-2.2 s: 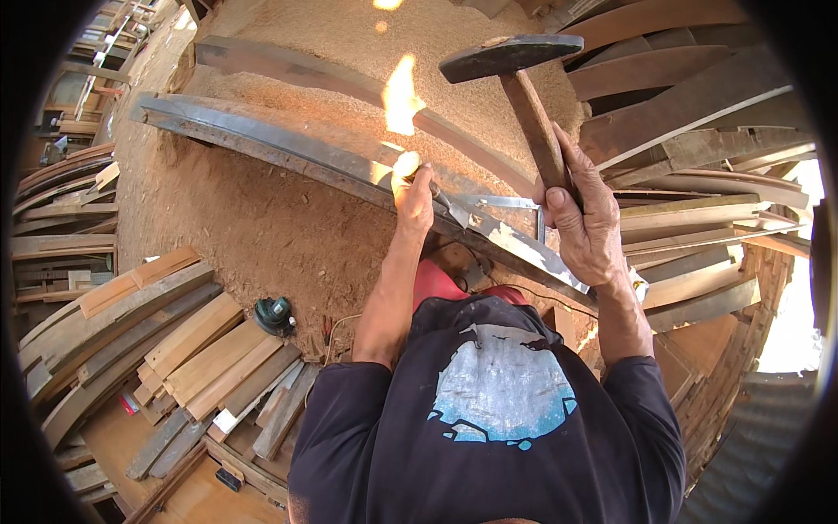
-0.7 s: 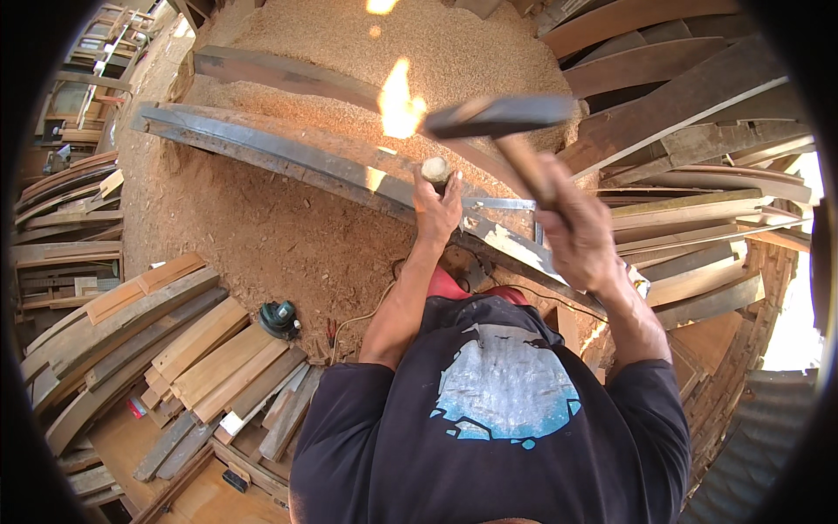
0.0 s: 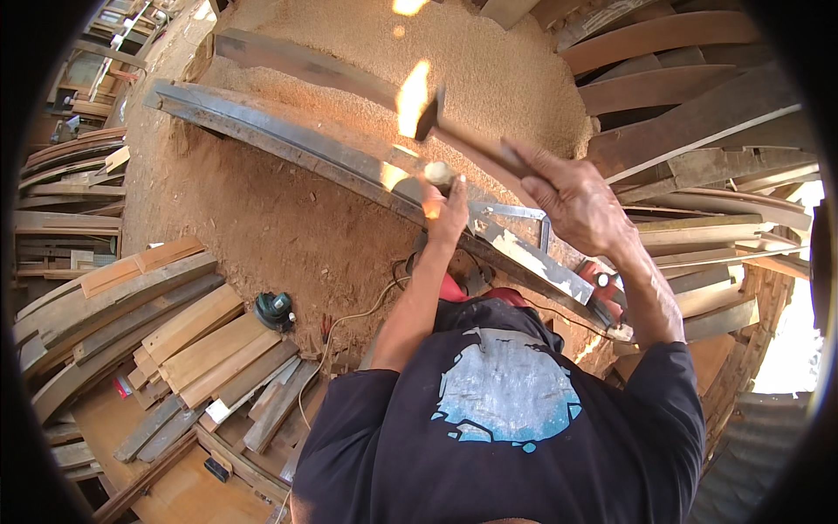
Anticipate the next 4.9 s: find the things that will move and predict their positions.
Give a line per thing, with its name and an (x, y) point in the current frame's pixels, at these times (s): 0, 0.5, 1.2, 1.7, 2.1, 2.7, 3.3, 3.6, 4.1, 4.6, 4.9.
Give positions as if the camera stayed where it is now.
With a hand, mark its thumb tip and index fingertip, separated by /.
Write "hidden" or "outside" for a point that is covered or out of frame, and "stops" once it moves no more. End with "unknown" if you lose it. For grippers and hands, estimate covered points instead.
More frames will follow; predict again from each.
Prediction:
wooden-handled steel hammer: (471, 148) (465, 111) (452, 147) (449, 166) (457, 161) (533, 229) (534, 241) stops
chisel with pale-topped handle: (448, 193) (445, 194) (449, 193) (438, 187) (441, 184) (431, 200) (458, 208) (478, 207) (459, 238) stops
left hand: (458, 181)/(441, 172) (454, 176)/(436, 165) (459, 179)/(442, 166) (449, 174)/(431, 165) (449, 174)/(435, 164) (421, 172)/(409, 167) (453, 164)/(448, 170) (486, 211)/(485, 204) (477, 247)/(478, 235) (473, 245)/(469, 225) (477, 242)/(476, 230)
right hand: (531, 179)/(516, 134) (522, 161)/(510, 109) (513, 166)/(498, 134) (492, 174)/(480, 140) (495, 171)/(485, 146) (536, 261)/(538, 257) (533, 272)/(545, 267) (531, 268)/(543, 267) stops

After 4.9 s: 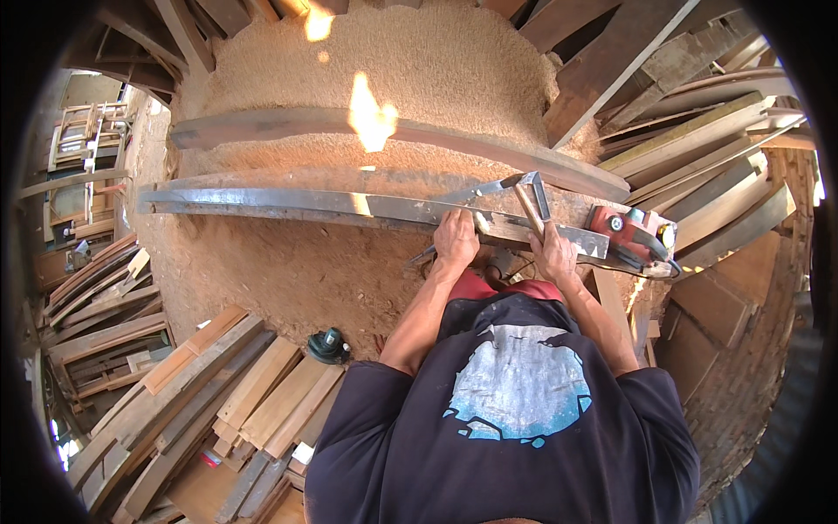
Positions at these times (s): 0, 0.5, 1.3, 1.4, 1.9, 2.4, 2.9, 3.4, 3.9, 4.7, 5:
wooden-handled steel hammer: (529, 208) (529, 206) (561, 247) (580, 255) (605, 395) (604, 389) (616, 389) (608, 376) (558, 258) (569, 248) (604, 257)
chisel with pale-topped handle: (453, 238) (459, 217) (461, 207) (477, 191) (516, 210) (513, 201) (510, 203) (511, 205) (518, 212) (521, 211) (532, 211)
left hand: (472, 230)/(466, 219) (455, 214)/(459, 208) (460, 217)/(468, 204) (487, 202)/(487, 185) (536, 231)/(537, 216) (534, 220)/(535, 206) (529, 220)/(529, 213) (522, 223)/(523, 215) (538, 230)/(540, 219) (545, 223)/(545, 218) (559, 227)/(561, 220)
right hand: (532, 236)/(546, 233) (531, 233)/(545, 230) (531, 272)/(526, 280) (543, 284)/(540, 282) (567, 385)/(606, 370) (554, 393)/(606, 393) (555, 374)/(618, 375) (558, 345)/(616, 344) (548, 299)/(581, 276) (557, 286)/(584, 259) (580, 274)/(609, 255)

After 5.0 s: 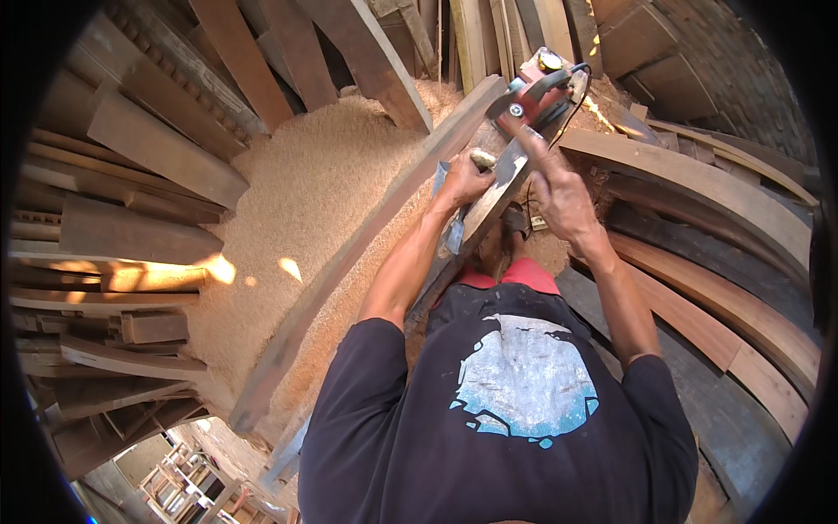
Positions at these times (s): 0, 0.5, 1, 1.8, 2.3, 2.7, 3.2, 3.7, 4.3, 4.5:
wooden-handled steel hammer: (532, 147) (532, 173) (516, 183) (404, 186) (385, 199) (380, 268) (357, 271) (371, 227) (493, 161) (518, 155)
chisel with pale-topped handle: (467, 189) (443, 203) (420, 220) (394, 252) (397, 259) (403, 268) (397, 264) (397, 260) (409, 219) (425, 212)
left hand: (493, 171)/(488, 165) (465, 193)/(465, 185) (437, 225)/(431, 217) (380, 226)/(375, 230) (389, 235)/(383, 239) (390, 244)/(373, 248) (378, 239)/(367, 244) (364, 246)/(353, 249) (415, 188)/(411, 193) (438, 182)/(431, 183)
right hand: (538, 177)/(532, 140) (541, 206)/(539, 175) (524, 218)/(523, 186) (457, 220)/(424, 178) (456, 229)/(410, 188) (431, 249)/(386, 238) (388, 245)/(348, 236) (425, 239)/(393, 216) (514, 205)/(498, 163) (537, 204)/(525, 159)

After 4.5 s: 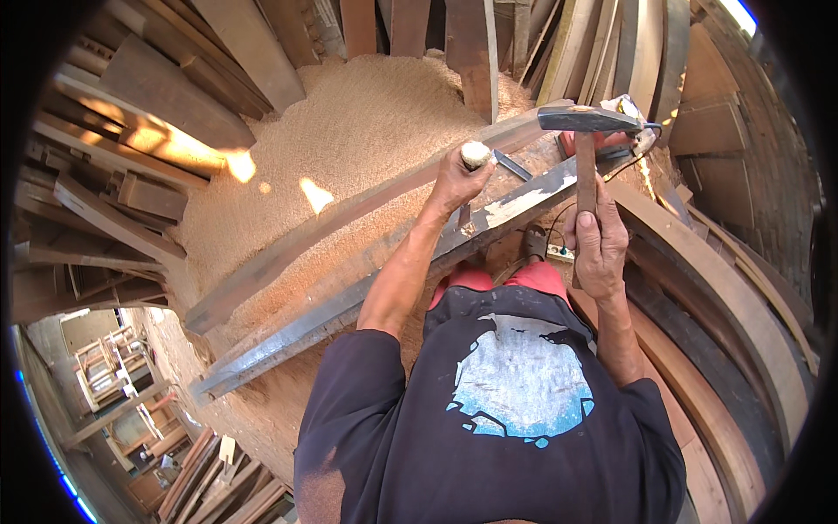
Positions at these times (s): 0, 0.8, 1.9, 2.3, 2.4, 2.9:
wooden-handled steel hammer: (585, 164) (603, 168) (600, 132) (566, 143) (568, 160) (568, 183)
chisel with pale-topped handle: (470, 183) (485, 188) (484, 180) (488, 170) (493, 171) (473, 196)
left hand: (494, 162)/(486, 160) (508, 180)/(500, 170) (513, 166)/(499, 158) (520, 156)/(511, 145) (521, 156)/(514, 147) (483, 215)/(480, 197)
right hand: (584, 212)/(589, 170) (596, 218)/(601, 179) (579, 185)/(584, 154) (567, 184)/(566, 159) (567, 194)/(565, 171) (568, 212)/(569, 190)

